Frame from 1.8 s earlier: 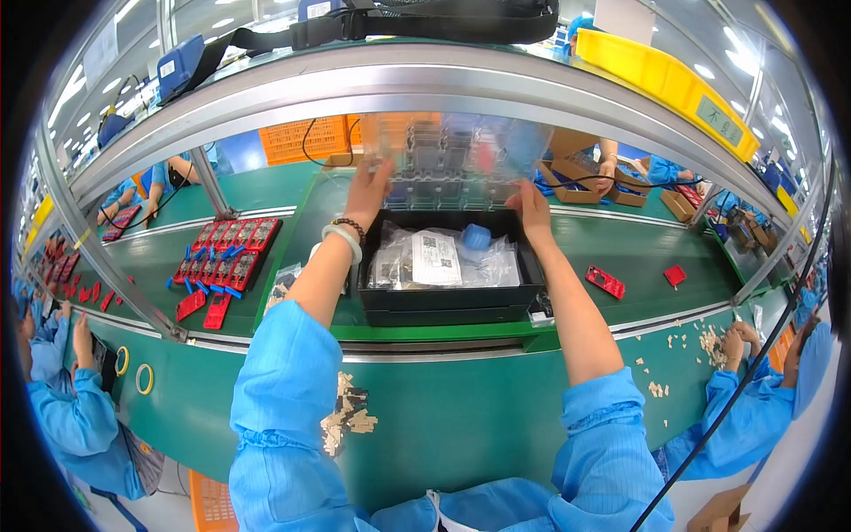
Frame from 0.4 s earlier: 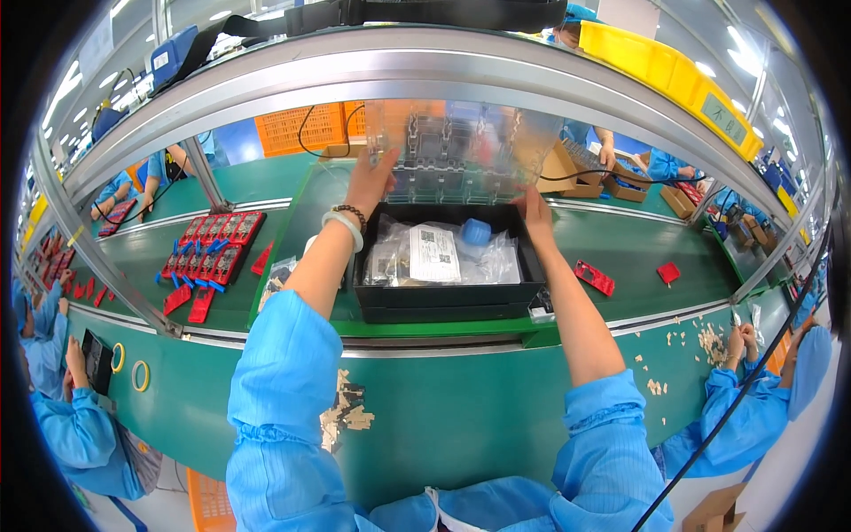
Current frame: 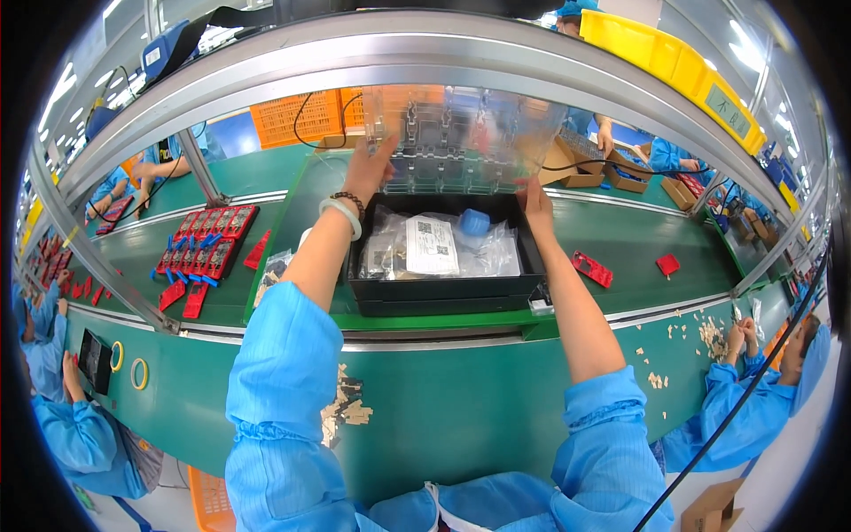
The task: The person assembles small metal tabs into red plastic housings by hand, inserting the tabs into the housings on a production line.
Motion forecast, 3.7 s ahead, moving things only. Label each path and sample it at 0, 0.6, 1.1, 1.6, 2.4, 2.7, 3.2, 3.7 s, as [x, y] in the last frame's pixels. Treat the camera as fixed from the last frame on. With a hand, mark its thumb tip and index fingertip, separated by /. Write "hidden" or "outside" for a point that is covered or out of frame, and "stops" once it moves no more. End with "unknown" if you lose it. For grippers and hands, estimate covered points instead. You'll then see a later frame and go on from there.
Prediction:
red plastic housing: [592, 269] [592, 269] [592, 269] [592, 269] [590, 273] [578, 330] [576, 331] [575, 347]
small black tab: hidden hidden hidden hidden hidden [300, 395] [336, 413] [348, 413]
left hand: [396, 133]/[383, 141] [396, 178]/[365, 148] [346, 210]/[322, 180] [343, 432]/[332, 405] [303, 395]/[304, 393] [297, 398]/[297, 397] [332, 416]/[332, 415] [340, 425]/[345, 412]
right hand: [533, 177]/[515, 183] [529, 182]/[519, 179] [579, 222]/[568, 202] [470, 452]/[467, 435] [585, 296]/[586, 282] [585, 346]/[584, 339] [552, 360]/[552, 344] [573, 356]/[584, 342]

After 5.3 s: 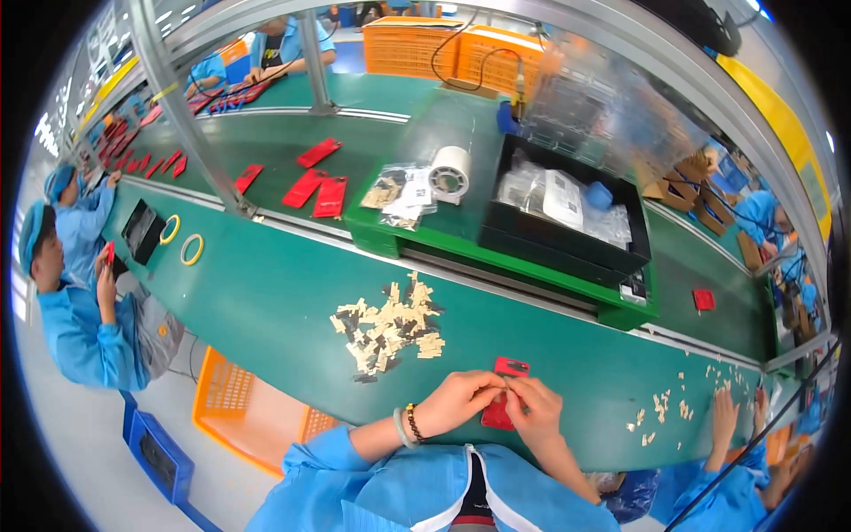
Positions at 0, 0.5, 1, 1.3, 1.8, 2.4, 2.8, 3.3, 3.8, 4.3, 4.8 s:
red plastic housing: [505, 392] [505, 392] [505, 392] [505, 392] [494, 395] [469, 364] [469, 364] [469, 364] [564, 329] [552, 290] [543, 289]
red plastic housing: [247, 178] [247, 178] [247, 178] [247, 178] [247, 178] [247, 178] [247, 178] [247, 178] [204, 201] [302, 281] [471, 385]
small black tab: [505, 383] [509, 410] [493, 401] hidden hidden hidden hidden hidden hidden hidden [541, 335]
left hand: [497, 394]/[503, 389] [503, 419]/[507, 405] [482, 407]/[495, 398] [507, 415]/[512, 409] [501, 404]/[514, 385] [206, 214]/[199, 200] [222, 205]/[221, 200] [188, 185]/[173, 170] [232, 221]/[232, 217] [228, 246]/[229, 230] [503, 436]/[507, 428]
right hand: [505, 391]/[508, 381] [573, 389]/[580, 385] [497, 416]/[503, 404] [512, 421]/[524, 411] [506, 391]/[514, 382] [557, 392]/[572, 376] [546, 414]/[549, 409] [528, 415]/[525, 411] [570, 348]/[580, 335] [571, 288]/[575, 280] [545, 339]/[548, 331]

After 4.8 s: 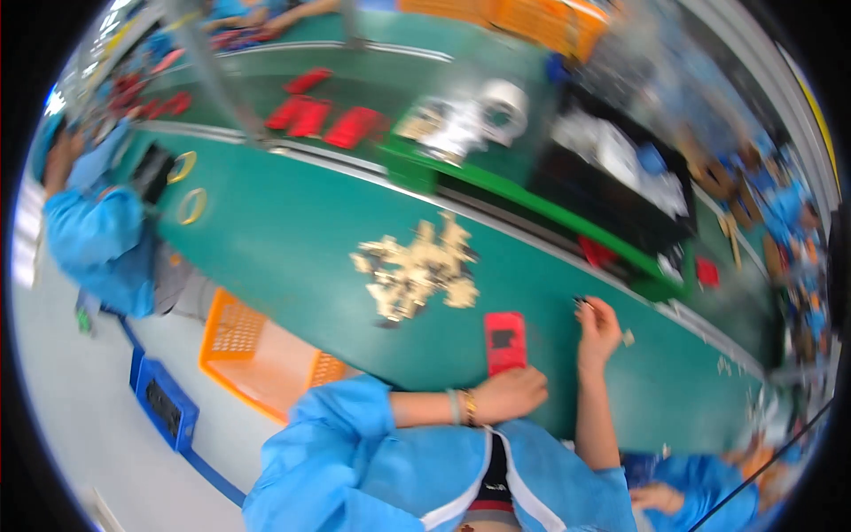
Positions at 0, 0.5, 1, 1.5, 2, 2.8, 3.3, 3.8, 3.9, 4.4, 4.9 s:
red plastic housing: [505, 343] [516, 373] stops
small black tab: [580, 302] [554, 333] [532, 334] [514, 342] [522, 335] [520, 326] [519, 343] stops
left hand: [529, 402]/[534, 395] [508, 378]/[526, 360] [519, 345]/[523, 330] [502, 384]/[509, 359] [517, 350]/[519, 342] [503, 328]/[507, 321] [500, 383]/[514, 365] [502, 377]/[509, 357] [502, 377]/[509, 357] [499, 377]/[510, 357] [496, 376]/[503, 363]
right hand: [584, 306]/[588, 299] [550, 336]/[554, 332] [537, 336]/[542, 334] [522, 342]/[524, 346] [533, 335]/[533, 339] [531, 332]/[532, 338] [527, 343]/[528, 346] [522, 342]/[525, 347] [521, 342]/[524, 347] [523, 359]/[528, 343] [525, 362]/[530, 347]

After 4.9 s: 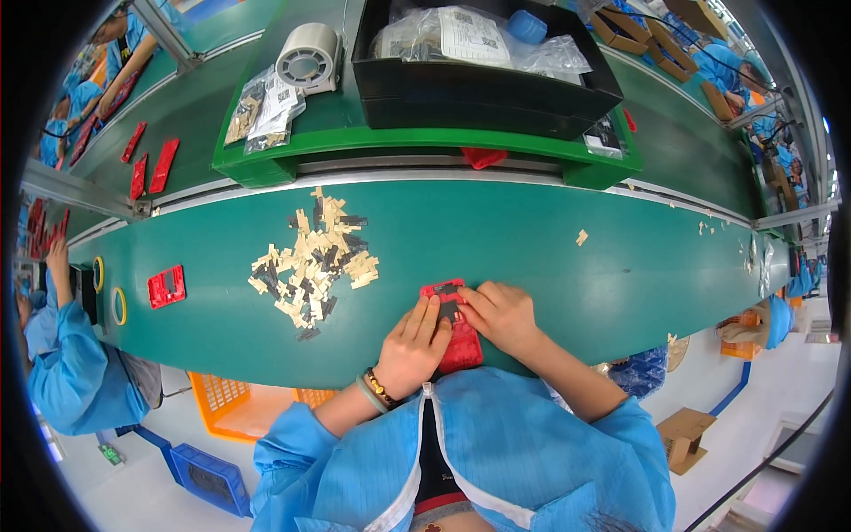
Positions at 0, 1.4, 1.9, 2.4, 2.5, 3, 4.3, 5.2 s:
red plastic housing: [452, 326] [477, 225] hidden hidden hidden hidden hidden hidden
red plastic housing: [166, 286] hidden [170, 294] [505, 318] [484, 317] [433, 328] stops
small black tab: hidden hidden hidden hidden [324, 245] [362, 261] [454, 320] [428, 273]
left hand: [439, 336]/[441, 319] [173, 292]/[163, 276] [198, 302]/[188, 289] [332, 261]/[317, 238] [329, 257]/[315, 245] [361, 274]/[353, 276] [442, 327]/[446, 314] [406, 299]/[408, 277]
right hand: [465, 307]/[463, 290] [477, 265]/[471, 258] [488, 236]/[488, 196] [460, 334]/[453, 302] [458, 327]/[458, 291] [433, 311]/[422, 291] [472, 316]/[478, 296] [438, 279]/[445, 275]

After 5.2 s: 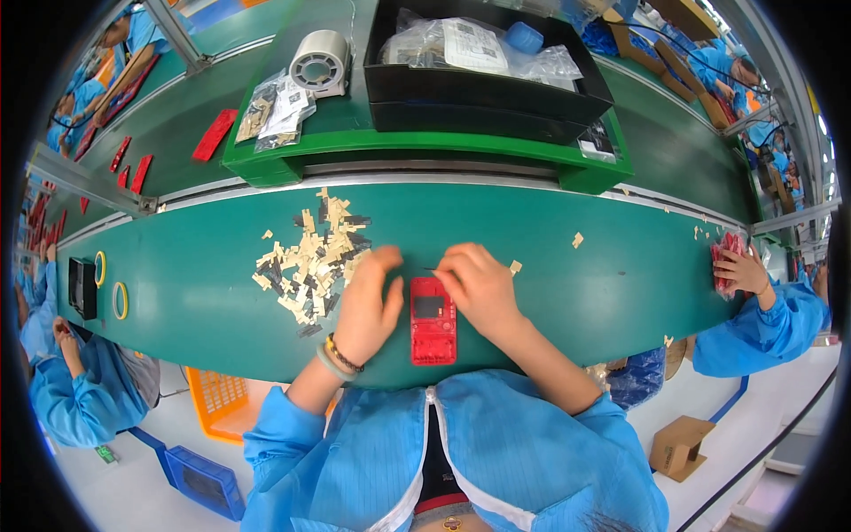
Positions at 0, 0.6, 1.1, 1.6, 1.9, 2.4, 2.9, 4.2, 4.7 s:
red plastic housing: [432, 321] [442, 320] [442, 321] [441, 320] [442, 320] [440, 322] [441, 319] [450, 333] [479, 168]
small black tab: [431, 271] [438, 283] [436, 283] [436, 283] [436, 284] [439, 287] hidden hidden hidden
left hand: [408, 297]/[411, 274] [439, 336]/[439, 309] [438, 336]/[440, 310] [440, 336]/[440, 310] [440, 336]/[439, 308] [441, 329]/[439, 303] [440, 315]/[443, 288] [463, 313]/[463, 284] [186, 178]/[170, 152]
right hand: [440, 278]/[447, 274] [444, 279]/[449, 282] [445, 278]/[450, 280] [444, 281]/[451, 281] [443, 280]/[449, 280] [454, 297]/[452, 285] [460, 308]/[461, 291] [473, 363]/[469, 353] [484, 210]/[491, 172]

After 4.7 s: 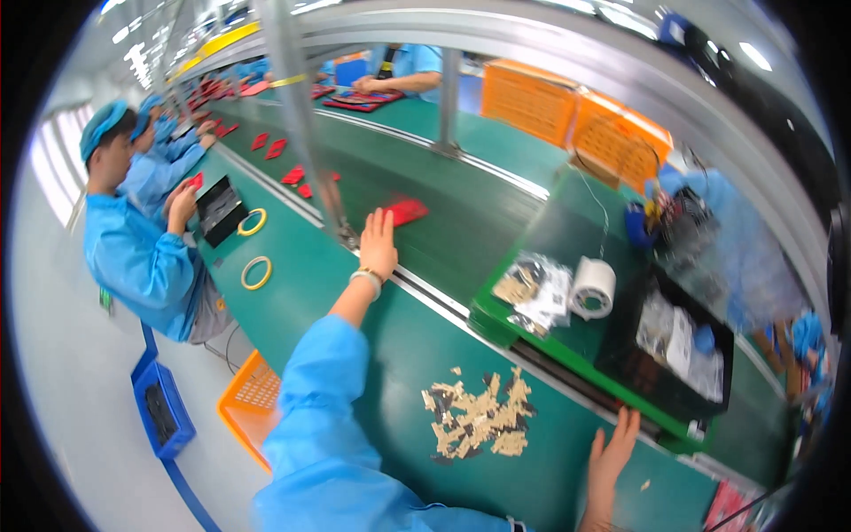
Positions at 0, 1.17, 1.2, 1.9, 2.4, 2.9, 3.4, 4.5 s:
red plastic housing: [621, 410] hidden hidden hidden [592, 359] stops
red plastic housing: [403, 213] [377, 243] [377, 242] [386, 294] [568, 479] stops
red plastic housing: [306, 190] [293, 186] [292, 184] [277, 226] [514, 474] [517, 487] stops
left hand: [385, 243]/[388, 211] [300, 203]/[288, 184] [294, 202]/[284, 185] [278, 233]/[271, 227] [500, 521]/[510, 513] outside/[478, 529] [500, 434]/[509, 428] [521, 384]/[520, 378]
right hand: [599, 434]/[621, 411] [396, 291]/[384, 260] [391, 289]/[379, 256] [382, 322]/[378, 313] [560, 512]/[559, 498] outside/[477, 531] outside/[509, 527] [616, 499]/[641, 474]

